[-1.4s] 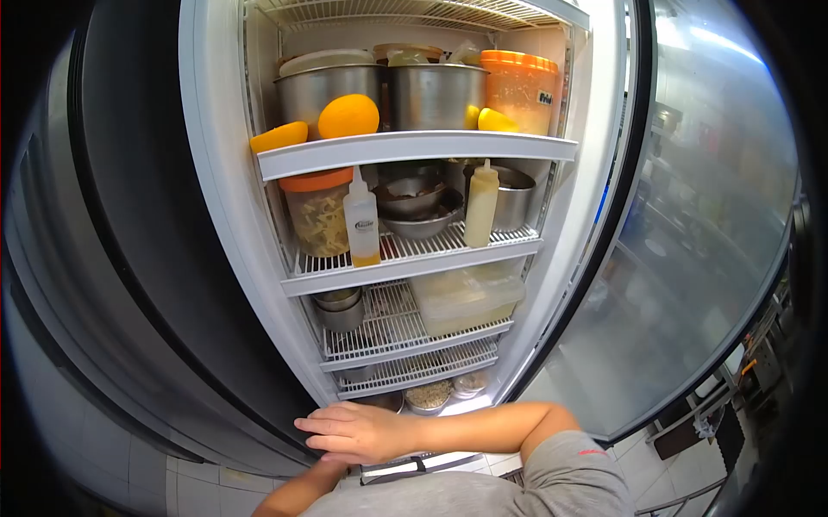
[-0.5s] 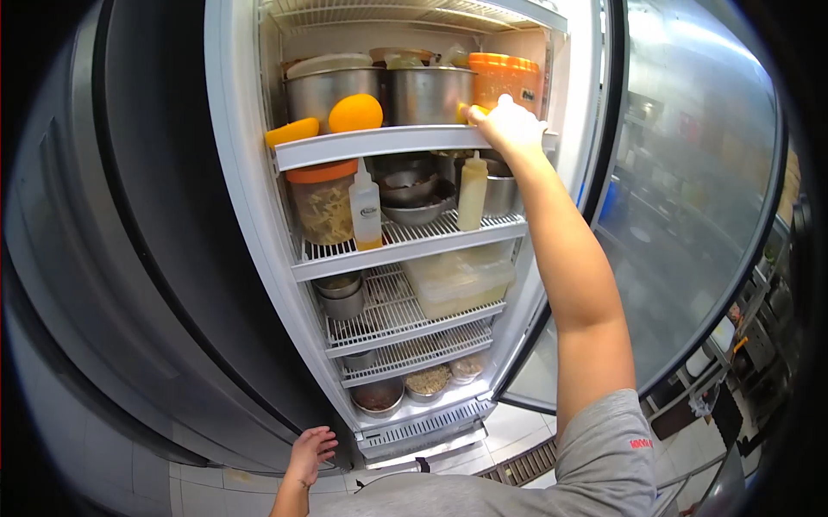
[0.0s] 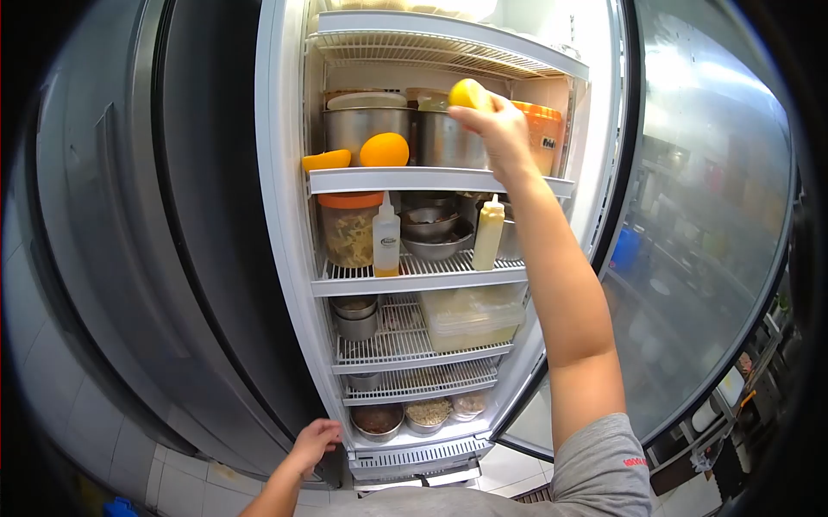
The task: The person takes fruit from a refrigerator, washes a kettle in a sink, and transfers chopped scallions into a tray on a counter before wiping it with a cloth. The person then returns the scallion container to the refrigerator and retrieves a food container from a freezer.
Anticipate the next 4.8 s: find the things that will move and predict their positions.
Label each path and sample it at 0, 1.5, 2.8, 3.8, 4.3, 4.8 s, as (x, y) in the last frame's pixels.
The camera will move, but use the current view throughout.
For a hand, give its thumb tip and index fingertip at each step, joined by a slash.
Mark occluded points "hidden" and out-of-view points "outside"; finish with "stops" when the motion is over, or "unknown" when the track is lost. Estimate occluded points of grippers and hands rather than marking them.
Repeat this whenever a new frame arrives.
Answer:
orange half, yellowish: (470, 96) (304, 142) (563, 222) hidden hidden hidden
orange half: (384, 151) (267, 318) (290, 415) (419, 265) (456, 204) (437, 200)
orange half: (326, 160) (326, 160) (541, 248) (424, 205) (404, 214) (404, 214)
left hand: (337, 426)/(339, 422) (222, 318)/(260, 298) (286, 420)/(293, 395) (451, 278)/(416, 233) (477, 214)/(453, 183) (459, 361)/(457, 355)
right hand: (454, 106)/(474, 94) (262, 203)/(293, 143) (532, 241)/(559, 219) (439, 200)/(457, 188) (544, 255)/(546, 242) (733, 332)/(741, 331)

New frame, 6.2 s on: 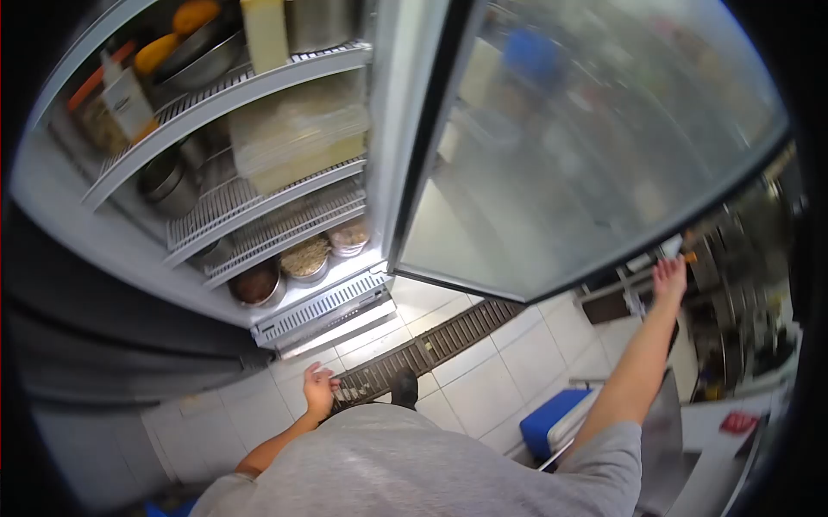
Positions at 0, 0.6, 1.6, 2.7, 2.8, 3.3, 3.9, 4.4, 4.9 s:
glass refrigerator door: (589, 142) (585, 162) (242, 175) hidden hidden hidden hidden hidden hidden
left hand: (322, 367)/(318, 359) (293, 401)/(287, 391) (154, 385)/(170, 363) outside outside outside outside outside outside
right hand: (681, 253)/(672, 253) (683, 281)/(673, 270) outside outside outside outside outside outside outside

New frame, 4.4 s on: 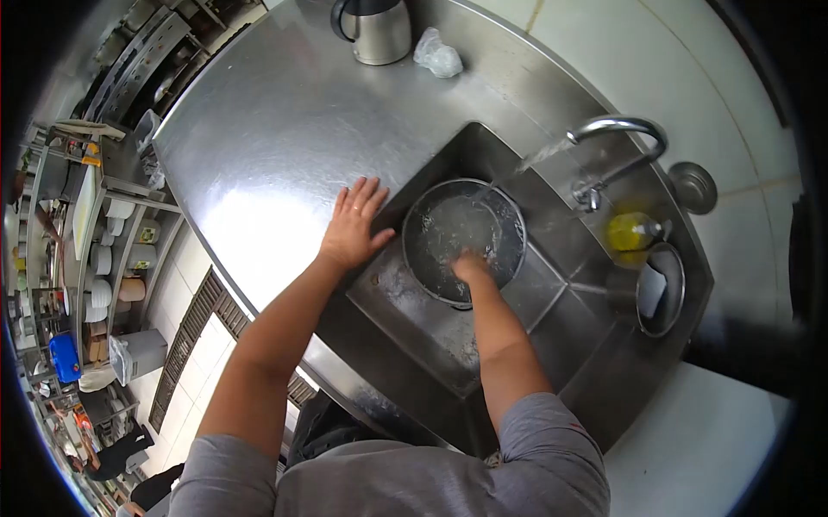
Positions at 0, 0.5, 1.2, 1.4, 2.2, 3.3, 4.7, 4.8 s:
steel kettle with black top: (378, 28) (378, 28) (390, 142) (377, 206) (472, 224) (481, 341) (500, 211) (495, 210)
black kettle lid: outside outside (343, 80) (294, 136) (488, 186) hidden (509, 270) (501, 271)
left hand: (388, 223)/(383, 186) (372, 127)/(356, 102) (345, 140)/(345, 143) (340, 214)/(343, 218) (476, 216)/(465, 222) (429, 278)/(411, 299) (499, 196)/(480, 207) (498, 189)/(476, 198)
right hand: (453, 259)/(462, 248) (489, 166)/(483, 164) (358, 87)/(390, 64) (359, 180)/(394, 114) (485, 167)/(500, 155) (509, 339)/(502, 329) (525, 242)/(511, 234) (518, 244)/(504, 236)

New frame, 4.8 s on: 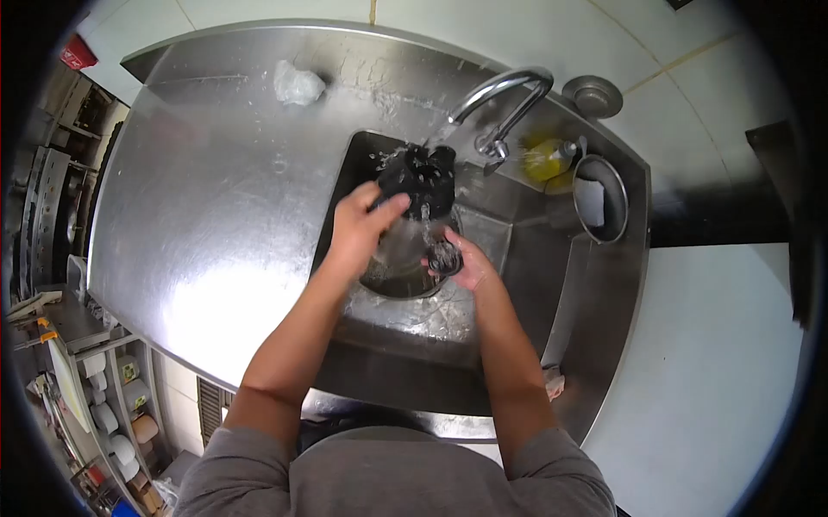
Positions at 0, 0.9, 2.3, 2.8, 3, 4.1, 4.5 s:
steel kettle with black top: (411, 209) (456, 333) (401, 194) (403, 198) (407, 199) (444, 323) (460, 376)
black kettle lid: (444, 258) (525, 363) (452, 128) stops
left hand: (404, 200)/(388, 219) (403, 298)/(387, 324) (396, 215)/(391, 203) (395, 169)/(393, 140) (404, 146)/(407, 135) (409, 264)/(422, 277) (421, 323)/(435, 341)
right hand: (447, 227)/(432, 223) (524, 361)/(503, 324) (432, 164)/(437, 176) (407, 207)/(414, 206) (407, 207)/(421, 204) (418, 256)/(433, 253) (430, 317)/(441, 324)

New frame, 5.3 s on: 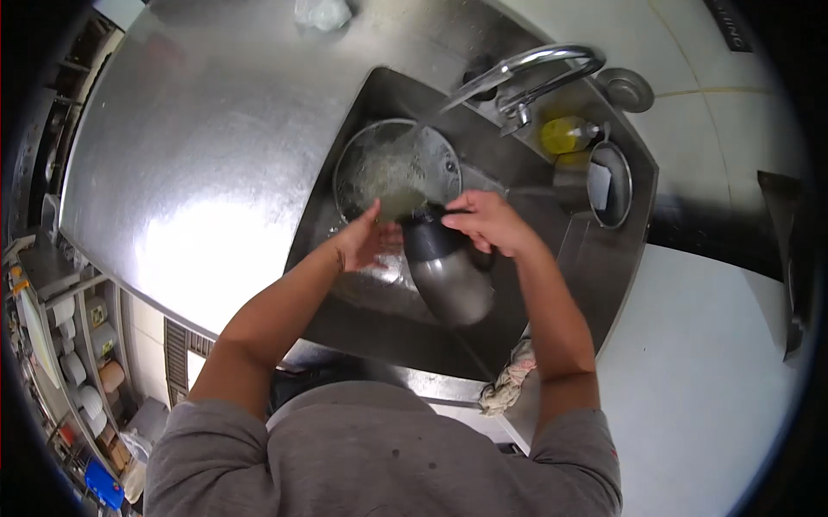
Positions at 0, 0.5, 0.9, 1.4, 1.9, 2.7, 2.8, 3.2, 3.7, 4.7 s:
steel kettle with black top: (446, 265) (422, 128) (424, 124) (401, 166) (418, 166) (479, 324) (479, 330) (446, 265) (504, 254) (420, 147)
left hand: (384, 198)/(403, 227) (422, 72)/(433, 81) (414, 72)/(423, 67) (335, 182)/(330, 132) (327, 175)/(329, 125) (322, 177)/(329, 133) unknown
right hand: (447, 220)/(450, 215) (432, 133)/(453, 122) (432, 138)/(457, 123) (421, 142)/(439, 126) (431, 131)/(455, 115) (467, 279)/(481, 273) (467, 281)/(482, 280) (463, 268)/(456, 233) (550, 371)/(633, 290) (432, 129)/(453, 110)

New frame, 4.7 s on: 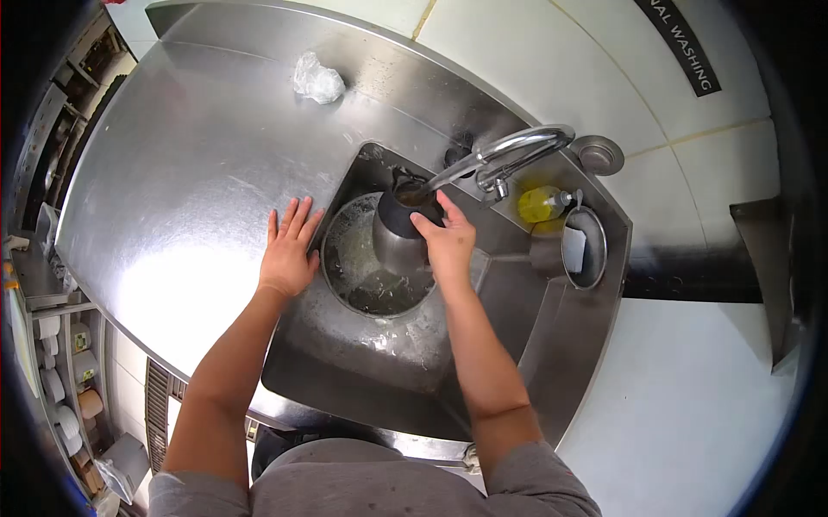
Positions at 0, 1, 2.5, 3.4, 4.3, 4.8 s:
steel kettle with black top: (404, 226) (394, 228) (413, 316) (390, 263) (390, 260) (386, 242)
left hand: (313, 250)/(319, 206) (313, 250)/(321, 208) (380, 245)/(410, 265) (345, 210)/(379, 226) (341, 211)/(375, 219) (416, 202)/(399, 182)
right hand: (414, 210)/(434, 189) (406, 213)/(432, 195) (403, 242)/(401, 236) (391, 212)/(389, 212) (410, 201)/(411, 204) (433, 230)/(431, 237)

